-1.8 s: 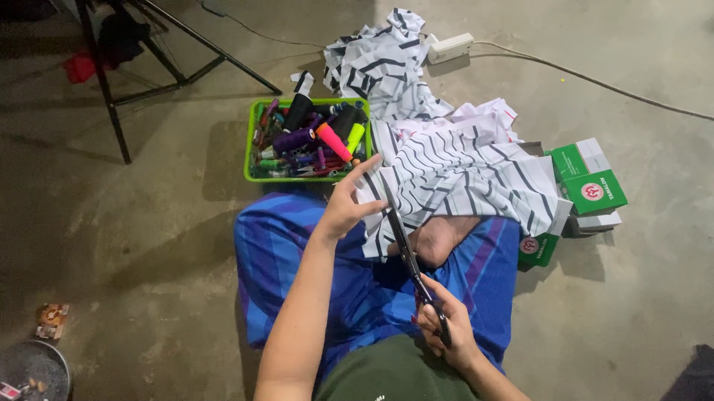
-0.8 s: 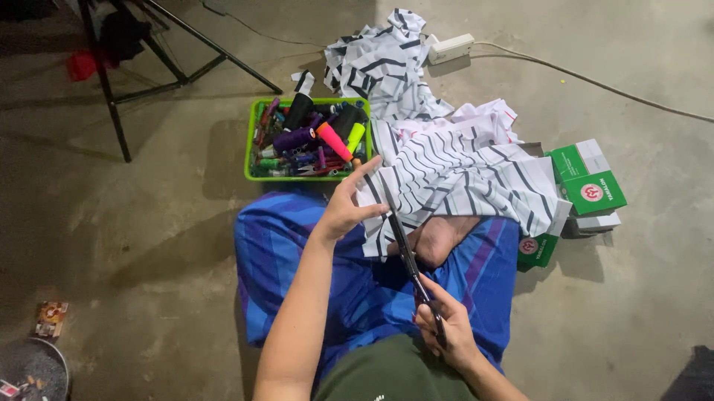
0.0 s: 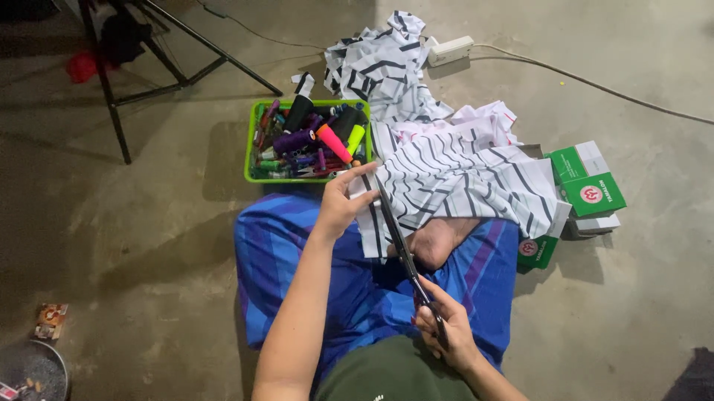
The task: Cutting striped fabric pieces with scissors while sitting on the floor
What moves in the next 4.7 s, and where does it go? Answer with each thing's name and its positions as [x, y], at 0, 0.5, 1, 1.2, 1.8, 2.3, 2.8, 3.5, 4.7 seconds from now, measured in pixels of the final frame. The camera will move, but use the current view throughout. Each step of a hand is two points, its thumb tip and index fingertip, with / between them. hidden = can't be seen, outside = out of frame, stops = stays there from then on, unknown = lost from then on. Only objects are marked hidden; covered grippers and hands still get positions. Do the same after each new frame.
left hand: [379, 192]/[376, 166] [392, 210]/[382, 163] [391, 214]/[383, 165] [386, 203]/[383, 167] [389, 210]/[383, 163] [390, 213]/[385, 164] [375, 189]/[379, 169] [387, 208]/[381, 160] [370, 200]/[374, 163]

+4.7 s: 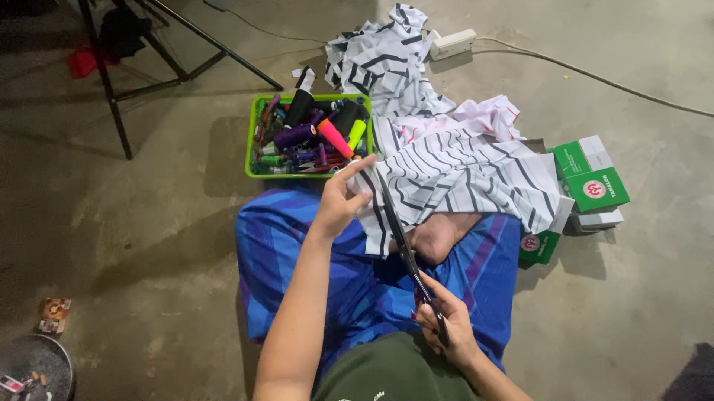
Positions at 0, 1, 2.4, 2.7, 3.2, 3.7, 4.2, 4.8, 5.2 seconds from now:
white fabric piece with black stripes: [457, 177] [459, 177] [459, 177] [458, 177] [460, 177] [461, 177] [466, 177] stops
left hand: [370, 195]/[375, 159] [386, 210]/[380, 159] [390, 207]/[381, 156] [380, 192]/[381, 157] [385, 204]/[383, 157] [378, 190]/[371, 161] [373, 184]/[378, 190] [380, 189]/[389, 183] [384, 191]/[394, 187]

